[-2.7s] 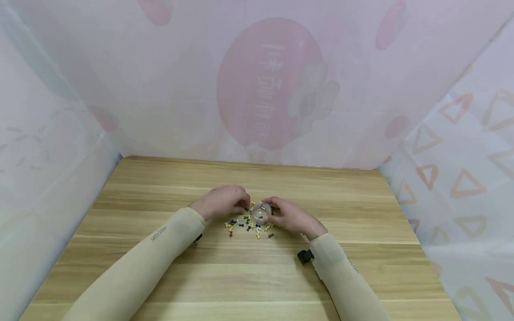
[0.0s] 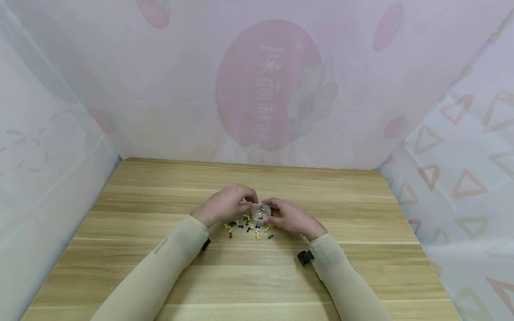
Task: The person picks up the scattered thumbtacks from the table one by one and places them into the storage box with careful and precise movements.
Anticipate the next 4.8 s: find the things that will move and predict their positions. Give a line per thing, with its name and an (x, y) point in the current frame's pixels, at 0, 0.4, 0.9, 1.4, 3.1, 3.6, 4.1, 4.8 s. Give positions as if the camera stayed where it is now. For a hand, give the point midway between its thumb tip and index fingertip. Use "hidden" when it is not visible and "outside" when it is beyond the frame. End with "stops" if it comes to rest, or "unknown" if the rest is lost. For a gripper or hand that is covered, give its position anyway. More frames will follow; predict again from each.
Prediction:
yellow thumbtack: (252, 204) (252, 204) (249, 206) (241, 209) (252, 211) (256, 211) hidden hidden
left hand: (249, 206) (246, 204) (243, 208) (235, 209) (245, 212) (249, 215) (242, 210) (240, 217)

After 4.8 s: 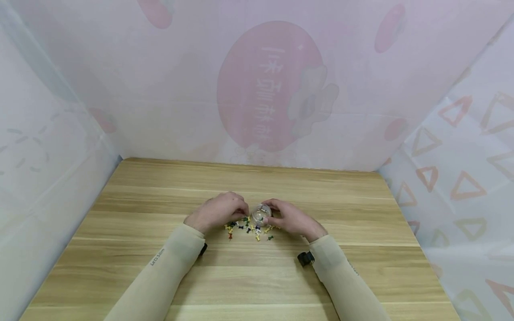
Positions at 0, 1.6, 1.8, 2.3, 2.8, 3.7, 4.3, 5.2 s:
green thumbtack: (244, 218) (248, 213) (254, 211) (259, 212) hidden hidden hidden hidden
yellow thumbtack: (226, 227) (226, 227) (226, 227) (226, 227) (226, 227) (227, 225) (229, 225) (239, 221)
left hand: (240, 217) (243, 215) (247, 213) (252, 214) (246, 211) (223, 226) (222, 229) (231, 225)

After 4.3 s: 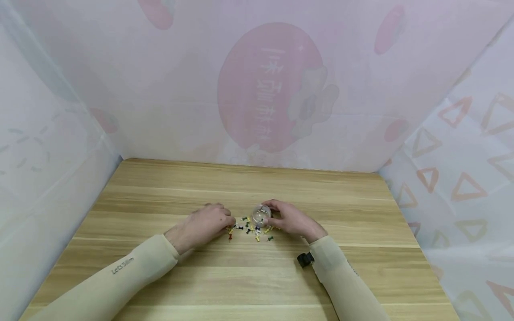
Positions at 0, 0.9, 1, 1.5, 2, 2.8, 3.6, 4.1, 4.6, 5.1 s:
yellow thumbtack: (229, 226) (239, 222) (241, 221) (250, 214) (257, 211) stops
left hand: (222, 230) (231, 226) (234, 225) (244, 217) (250, 211) (240, 215) (222, 227) (222, 228) (223, 229) (225, 231)

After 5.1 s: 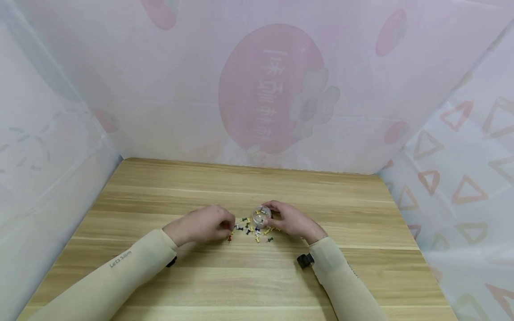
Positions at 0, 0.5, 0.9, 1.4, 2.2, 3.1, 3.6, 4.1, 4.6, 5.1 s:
yellow thumbtack: (232, 229) (244, 224) (254, 216) (259, 212) hidden hidden hidden hidden hidden hidden
dark green thumbtack: (232, 227) (232, 227) (232, 227) (232, 227) (232, 227) (232, 227) (231, 226) (236, 220) (248, 214) (255, 212)
left hand: (224, 232) (238, 226) (247, 218) (251, 214) (235, 219) (221, 227) (221, 229) (225, 223) (240, 215) (247, 213)

